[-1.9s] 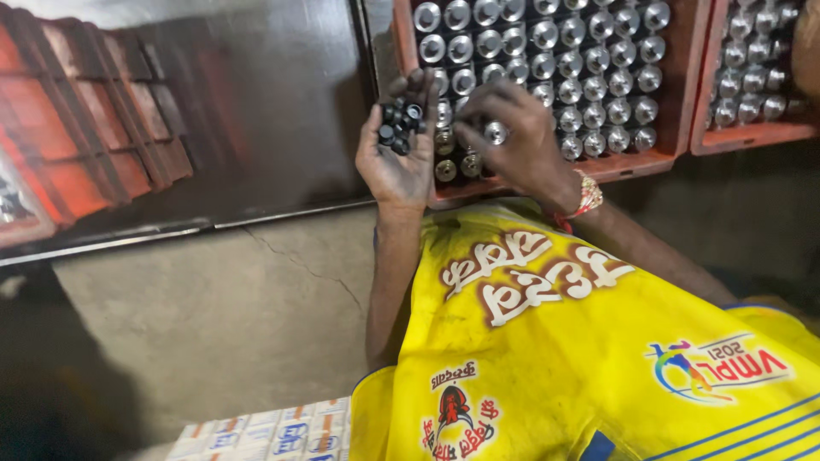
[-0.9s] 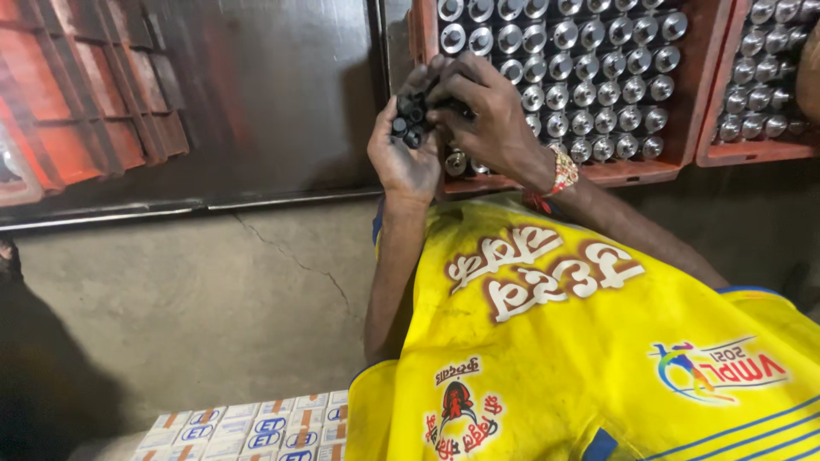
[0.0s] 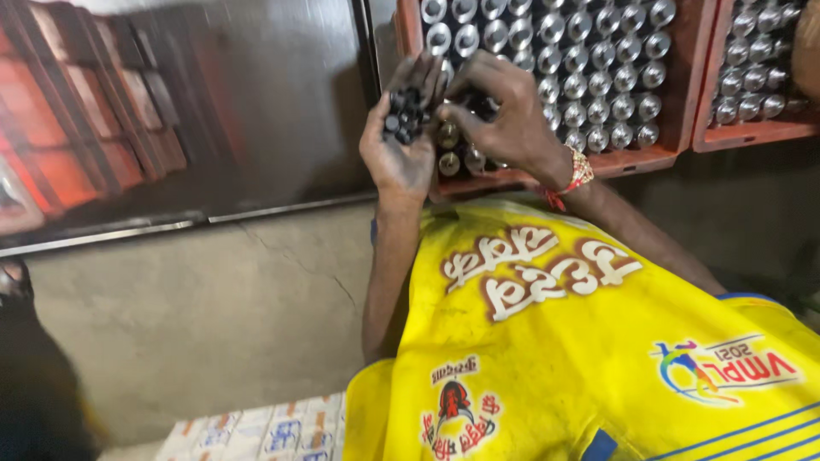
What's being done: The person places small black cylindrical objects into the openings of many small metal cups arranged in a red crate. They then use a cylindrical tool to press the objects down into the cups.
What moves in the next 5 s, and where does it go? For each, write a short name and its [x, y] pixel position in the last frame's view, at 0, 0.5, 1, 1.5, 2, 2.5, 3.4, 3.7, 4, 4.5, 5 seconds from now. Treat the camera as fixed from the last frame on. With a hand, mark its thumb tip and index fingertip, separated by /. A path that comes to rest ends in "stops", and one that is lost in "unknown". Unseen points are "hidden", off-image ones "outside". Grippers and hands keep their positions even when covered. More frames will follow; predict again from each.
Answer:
handful of small black caps: [405, 115] [396, 116] [402, 115] [419, 120] [422, 116] [433, 118] [455, 123] [453, 119] [453, 118] [454, 119] [452, 130]
left hand: [386, 97]/[411, 61] [378, 100]/[402, 69] [382, 95]/[410, 66] [403, 97]/[434, 68] [406, 92]/[441, 68] [421, 98]/[455, 71] [445, 96]/[481, 79] [445, 91]/[482, 78] [445, 89]/[482, 78] [445, 93]/[482, 77] [442, 103]/[479, 94]
right hand: [439, 114]/[446, 103] [492, 97]/[500, 89] [495, 105]/[496, 95] [500, 101]/[510, 84] [534, 109]/[527, 95] [508, 102]/[505, 78] [513, 108]/[528, 95] [540, 105]/[557, 96] [548, 126]/[544, 109] [539, 133]/[533, 118] [558, 102]/[556, 77]

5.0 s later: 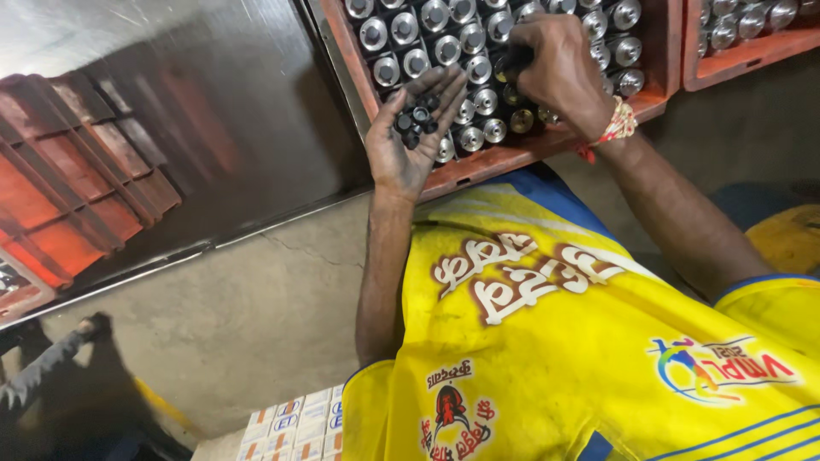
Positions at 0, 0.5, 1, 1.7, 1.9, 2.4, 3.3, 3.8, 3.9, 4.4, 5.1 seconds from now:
handful of small black caps: [416, 119] [423, 110] [423, 118] [400, 112] [385, 122] [382, 125] [384, 125] [386, 120] [391, 116] [394, 116] [408, 111]
left hand: [399, 94]/[436, 75] [411, 82]/[450, 58] [415, 86]/[456, 66] [384, 81]/[425, 56] [365, 96]/[404, 64] [360, 99]/[397, 68] [363, 100]/[401, 69] [362, 99]/[402, 67] [367, 94]/[409, 63] [370, 97]/[409, 69] [393, 91]/[430, 63]
right hand: [527, 61]/[519, 34] [496, 74]/[498, 64] [526, 57]/[527, 42] [545, 43]/[547, 41] [472, 144]/[467, 128] [464, 135]/[457, 125] [489, 142]/[479, 127] [571, 35]/[581, 27] [574, 41]/[582, 34] [573, 57]/[580, 45] [437, 128]/[433, 101]

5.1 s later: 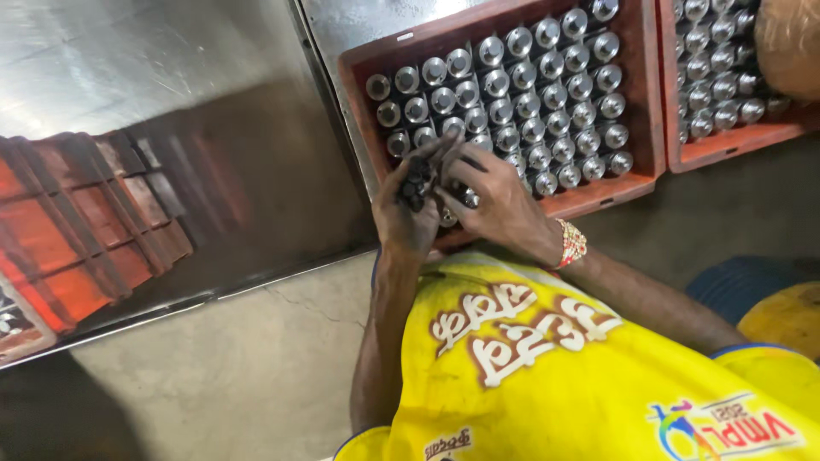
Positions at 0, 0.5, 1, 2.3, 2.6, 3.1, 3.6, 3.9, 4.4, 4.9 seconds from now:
handful of small black caps: [415, 182] [411, 183] [412, 189] [437, 199] [432, 190] [426, 191] [422, 180] [417, 182] [354, 200] [372, 199]
left hand: [402, 164]/[437, 142] [402, 160]/[435, 139] [403, 164]/[432, 148] [437, 170]/[471, 158] [434, 161]/[469, 149] [422, 164]/[458, 153] [420, 166]/[449, 147] [422, 177]/[437, 156] [332, 185]/[352, 165] [349, 182]/[374, 151]
right hand: [442, 198]/[439, 175] [573, 112]/[577, 105] [585, 126]/[592, 119] [497, 171]/[501, 152] [607, 118]/[617, 109] [608, 117]/[615, 116] [435, 201]/[430, 182] [444, 200]/[436, 176] [432, 217]/[423, 202] [402, 208]/[394, 191]

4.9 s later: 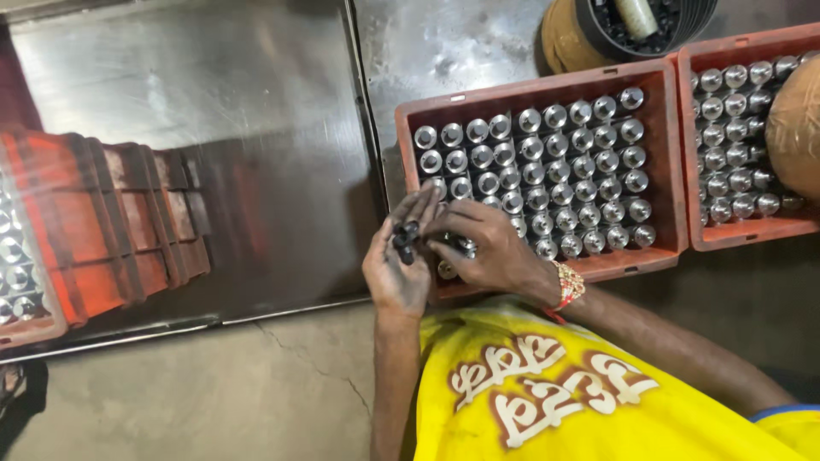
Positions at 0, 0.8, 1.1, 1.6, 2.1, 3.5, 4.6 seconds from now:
handful of small black caps: [406, 239] [417, 236] [417, 237] [421, 242] [429, 236] [448, 242] [459, 240]
left hand: [388, 220]/[416, 195] [398, 216]/[428, 199] [398, 215]/[427, 202] [403, 219]/[436, 202] [414, 214]/[444, 202] [442, 213]/[478, 202] [449, 213]/[485, 205]
right hand: [434, 252]/[430, 234] [486, 259]/[479, 241] [491, 269]/[476, 250] [451, 256]/[447, 237] [504, 219]/[498, 213] [533, 245]/[528, 233] [547, 240]/[552, 229]

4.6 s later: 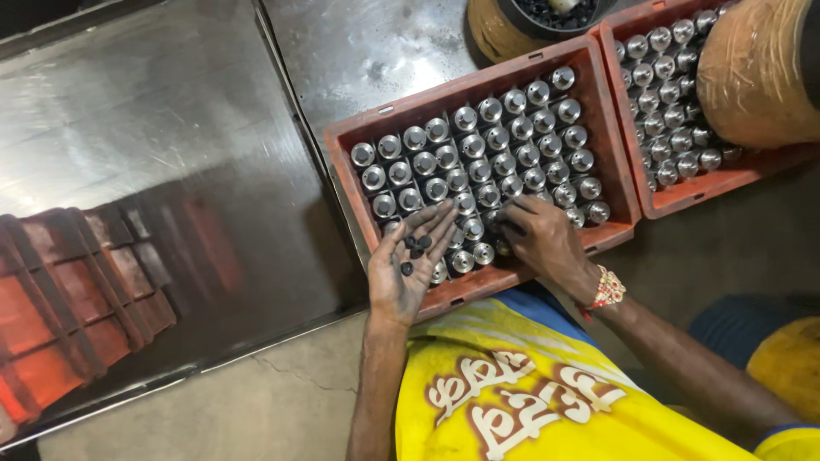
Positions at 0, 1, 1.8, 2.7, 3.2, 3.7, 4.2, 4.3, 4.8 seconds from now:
handful of small black caps: [415, 250] [426, 257] [419, 249] [419, 234] [425, 235] [423, 242] [416, 238] [415, 238] hidden
left hand: [400, 224]/[435, 209] [419, 226]/[453, 215] [410, 217]/[447, 205] [404, 221]/[430, 222] [411, 221]/[445, 215] [413, 230]/[447, 217] [410, 222]/[443, 212] [409, 220]/[443, 210] [418, 227]/[448, 220]
right hand: [505, 230]/[508, 219] [456, 263]/[451, 248] [457, 253]/[454, 234] [541, 213]/[549, 204] [534, 220]/[533, 206] [505, 215]/[509, 207] [572, 216]/[578, 206] [573, 217]/[577, 207] [441, 269]/[438, 244]

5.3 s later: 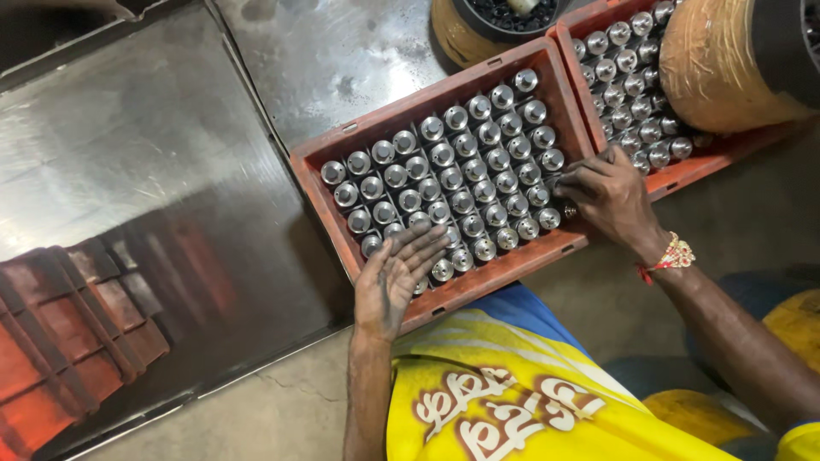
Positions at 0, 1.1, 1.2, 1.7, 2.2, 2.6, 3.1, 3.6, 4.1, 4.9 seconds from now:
handful of small black caps: hidden hidden hidden hidden hidden outside [405, 189] [353, 288] [356, 260] [339, 273]
left hand: [388, 238]/[427, 225] [355, 258]/[380, 237] [355, 255]/[379, 234] [334, 278]/[350, 253] [313, 282]/[325, 259] [314, 269]/[327, 247] [353, 204]/[377, 175] [341, 256]/[372, 220] [332, 244]/[352, 221] [312, 258]/[329, 239]
right hand: [560, 190]/[567, 179] outside outside outside outside outside [399, 139]/[389, 163] [319, 292]/[320, 283] [375, 302]/[367, 286] [412, 276]/[404, 262]

